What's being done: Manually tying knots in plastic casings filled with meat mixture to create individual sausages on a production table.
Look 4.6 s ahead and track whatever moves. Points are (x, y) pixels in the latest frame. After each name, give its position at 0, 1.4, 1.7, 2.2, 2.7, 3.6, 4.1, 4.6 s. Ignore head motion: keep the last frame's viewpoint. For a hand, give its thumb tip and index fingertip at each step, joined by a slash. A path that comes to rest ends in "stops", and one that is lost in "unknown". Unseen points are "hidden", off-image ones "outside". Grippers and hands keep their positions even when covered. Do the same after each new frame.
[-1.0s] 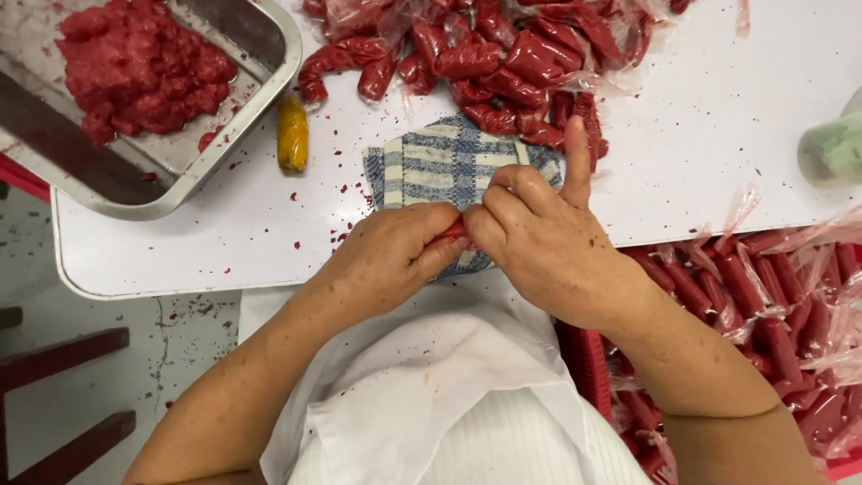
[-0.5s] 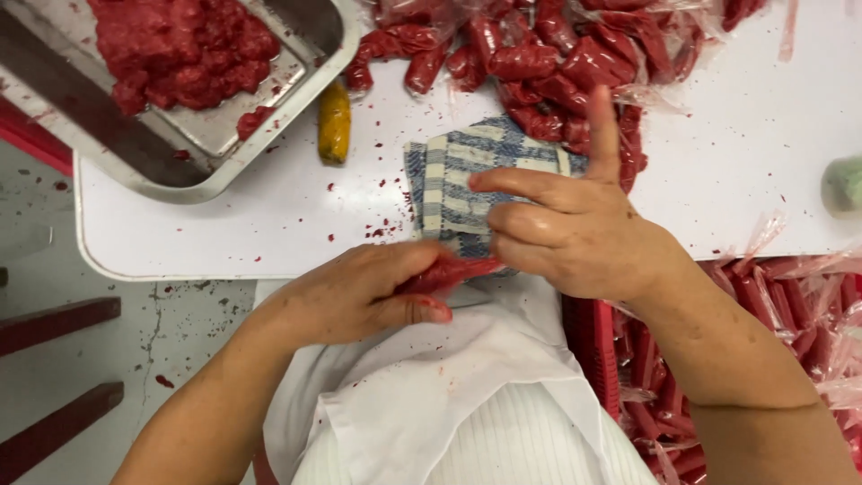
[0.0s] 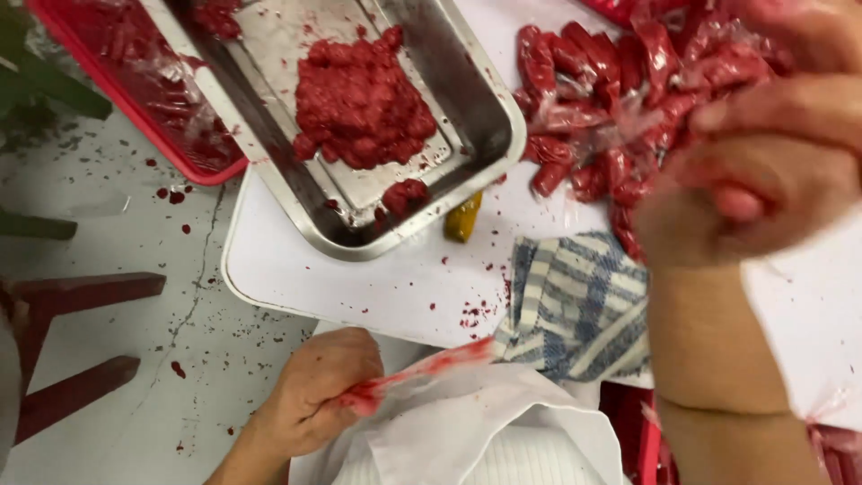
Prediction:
red sausage in plastic casing: (358, 397) hidden (552, 323) (606, 468) (586, 290) (608, 299) (609, 295) (631, 308)
small yellow pricking tool: (463, 216) (463, 216) (463, 216) (463, 216) (463, 216) (505, 260) (569, 295) hidden
left hand: (370, 396)/(378, 387) (501, 295)/(516, 280) (510, 369)/(514, 386) (597, 426)/(584, 424) (586, 341)/(587, 365) (500, 276)/(523, 260) (569, 298)/(591, 298) (600, 315)/(611, 246)
right hand: (666, 153)/(642, 144) (568, 325)/(541, 322) (518, 364)/(516, 363) (660, 452)/(640, 471) (626, 341)/(606, 345) (642, 302)/(644, 304) (640, 299)/(641, 301) (658, 322)/(648, 315)

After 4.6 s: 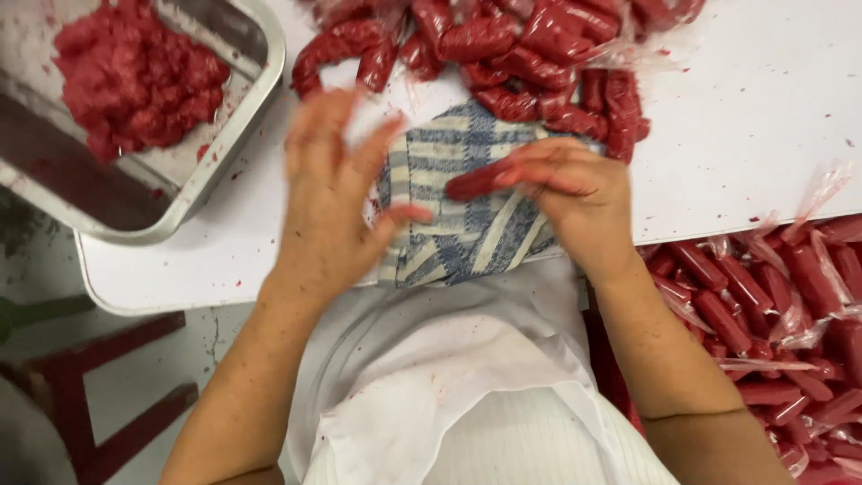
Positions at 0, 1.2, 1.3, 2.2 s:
left hand: (429, 202)/(396, 121) (459, 218)/(465, 223) (448, 229)/(453, 239) (400, 228)/(403, 193)
right hand: (518, 184)/(506, 181) (449, 225)/(443, 197) (457, 240)/(432, 220) (662, 63)/(651, 76)

